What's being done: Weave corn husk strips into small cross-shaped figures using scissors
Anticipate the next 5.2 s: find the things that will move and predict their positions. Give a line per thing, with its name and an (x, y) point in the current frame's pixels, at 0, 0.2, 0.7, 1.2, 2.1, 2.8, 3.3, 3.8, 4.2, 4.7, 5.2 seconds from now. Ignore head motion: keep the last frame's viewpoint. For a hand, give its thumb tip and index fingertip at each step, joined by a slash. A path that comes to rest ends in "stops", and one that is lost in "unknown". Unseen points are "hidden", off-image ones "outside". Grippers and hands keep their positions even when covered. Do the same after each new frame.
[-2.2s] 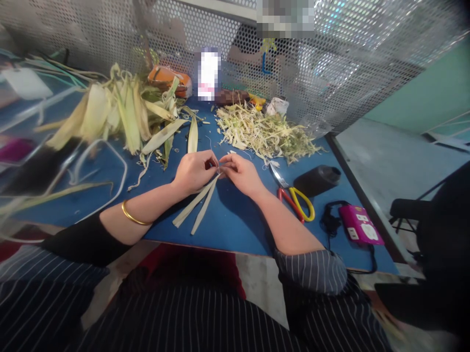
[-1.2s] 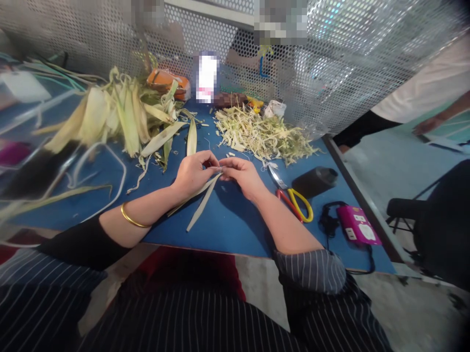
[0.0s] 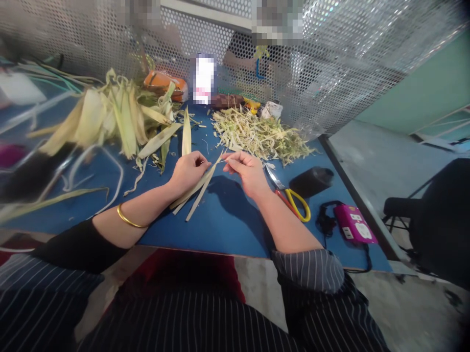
bundle of narrow corn husk strips: (206, 180) (204, 186) (202, 193) (202, 191) (195, 181) (183, 176) (183, 178) (183, 176) (183, 177) (187, 180) (185, 180)
red and yellow handled scissors: (285, 194) (285, 194) (285, 194) (285, 194) (285, 194) (285, 194) (282, 193) (272, 207) (277, 163) (296, 198) (252, 216)
left hand: (209, 164)/(205, 168) (213, 164)/(208, 168) (218, 167)/(212, 170) (217, 165)/(213, 167) (217, 163)/(218, 166) (205, 152)/(200, 157) (206, 153)/(199, 154) (207, 152)/(199, 153) (207, 151)/(199, 153) (210, 155)/(203, 157) (211, 156)/(204, 159)
right hand: (229, 161)/(228, 163) (224, 164)/(224, 167) (217, 170)/(219, 174) (215, 171)/(214, 170) (227, 159)/(225, 162) (256, 181)/(255, 173) (289, 205)/(292, 192) (272, 210)/(258, 196) (291, 142)/(266, 159) (282, 207)/(299, 193) (267, 205)/(233, 208)

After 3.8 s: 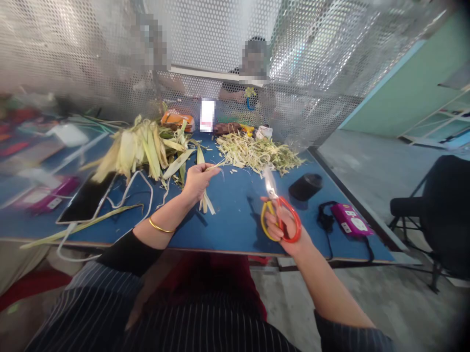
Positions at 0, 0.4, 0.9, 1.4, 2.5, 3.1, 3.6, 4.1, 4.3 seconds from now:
red and yellow handled scissors: (276, 204) (275, 173) (295, 200) (263, 209) (243, 203) (241, 202) (259, 196) (277, 200) (277, 200)
left hand: (221, 169)/(215, 171) (221, 169)/(215, 171) (224, 172)/(218, 174) (224, 172)/(219, 175) (220, 175)/(218, 176) (222, 175)/(219, 177) (223, 173)/(220, 174) (221, 172)/(227, 174) (208, 162)/(212, 165)
right hand: (276, 208)/(264, 200) (283, 157)/(266, 171) (285, 208)/(297, 196) (272, 203)/(247, 209) (250, 188)/(223, 200) (245, 186)/(223, 197) (258, 200)/(263, 194) (231, 171)/(228, 170) (220, 180)/(219, 182)

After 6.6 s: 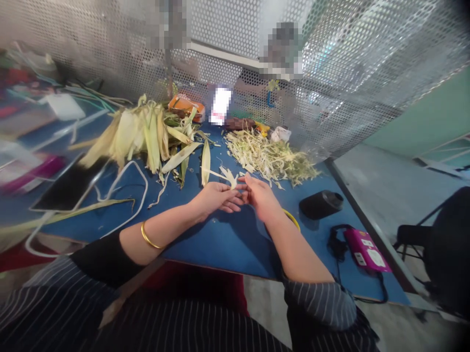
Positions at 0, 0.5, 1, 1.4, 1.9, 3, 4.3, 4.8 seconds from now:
bundle of narrow corn husk strips: (230, 180) (238, 184) (239, 186) (238, 181) (224, 183) (228, 183) (234, 187) (227, 193)
left hand: (242, 192)/(243, 199) (242, 203)/(246, 203) (245, 197)/(246, 208) (236, 187)/(244, 195) (231, 182)/(238, 185) (233, 180)/(239, 189) (237, 174)/(246, 199) (234, 209)/(243, 206)
right hand: (246, 174)/(239, 181) (245, 181)/(244, 176) (249, 178)/(247, 185) (249, 183)/(245, 181) (230, 209)/(225, 210) (250, 181)/(247, 180) (246, 180)/(249, 174) (232, 190)/(232, 190)

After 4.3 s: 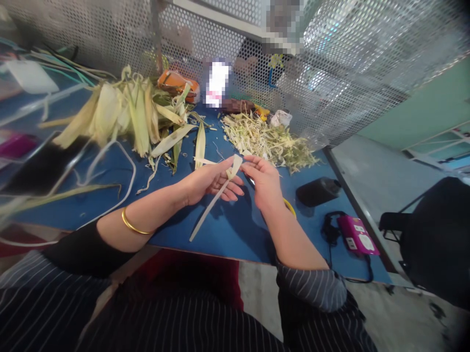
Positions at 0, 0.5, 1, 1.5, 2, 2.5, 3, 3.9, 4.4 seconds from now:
bundle of narrow corn husk strips: (231, 172) (223, 178) (224, 177) (225, 180) (231, 173) (223, 172) (228, 174) (229, 186) (226, 184)
left hand: (234, 156)/(243, 185) (230, 195)/(239, 192) (233, 194)/(243, 192) (231, 193)/(239, 195) (233, 181)/(239, 183) (227, 165)/(232, 162) (239, 172)/(244, 177) (247, 197)/(248, 205) (238, 176)/(242, 187)
right hand: (243, 165)/(247, 159) (228, 175)/(228, 176) (232, 174)/(230, 175) (232, 177)/(230, 186) (239, 170)/(234, 163) (230, 179)/(220, 182) (249, 160)/(243, 166) (232, 172)/(231, 178) (238, 171)/(234, 175)

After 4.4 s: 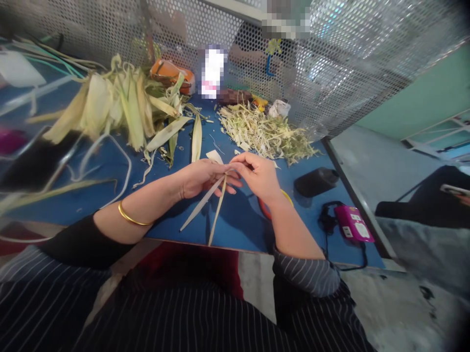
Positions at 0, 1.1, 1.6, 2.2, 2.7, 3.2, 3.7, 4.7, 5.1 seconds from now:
bundle of narrow corn husk strips: (222, 176) (210, 155) (211, 158) (221, 173) (214, 161) (214, 161) (220, 161) (218, 161) (221, 165)
left hand: (235, 168)/(239, 179) (221, 145)/(223, 152) (221, 148)/(227, 154) (235, 172)/(239, 180) (219, 156)/(228, 155) (224, 160)/(231, 157) (227, 156)/(233, 161) (224, 154)/(229, 160) (226, 157)/(232, 164)
right hand: (235, 163)/(231, 167) (231, 174)/(230, 179) (231, 173)/(230, 178) (216, 152)/(222, 160) (219, 191)/(217, 191) (207, 188)/(197, 184) (238, 157)/(237, 163) (237, 173)/(229, 162) (247, 166)/(238, 158)

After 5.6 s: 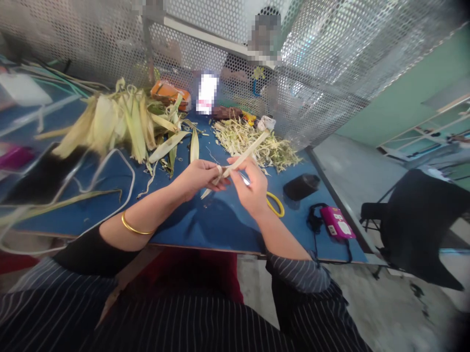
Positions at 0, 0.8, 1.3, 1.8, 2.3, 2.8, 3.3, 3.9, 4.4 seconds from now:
left hand: (226, 172)/(229, 179) (230, 178)/(230, 183) (234, 181)/(231, 183) (228, 170)/(227, 175) (230, 174)/(228, 179) (232, 174)/(230, 178) (232, 176)/(230, 180) (234, 182)/(232, 186) (225, 188)/(229, 191)
right hand: (233, 172)/(231, 174) (233, 170)/(234, 177) (232, 167)/(234, 173) (241, 177)/(238, 168) (258, 158)/(255, 159) (243, 172)/(242, 177) (240, 175)/(238, 178) (229, 175)/(227, 175) (225, 178)/(225, 180)

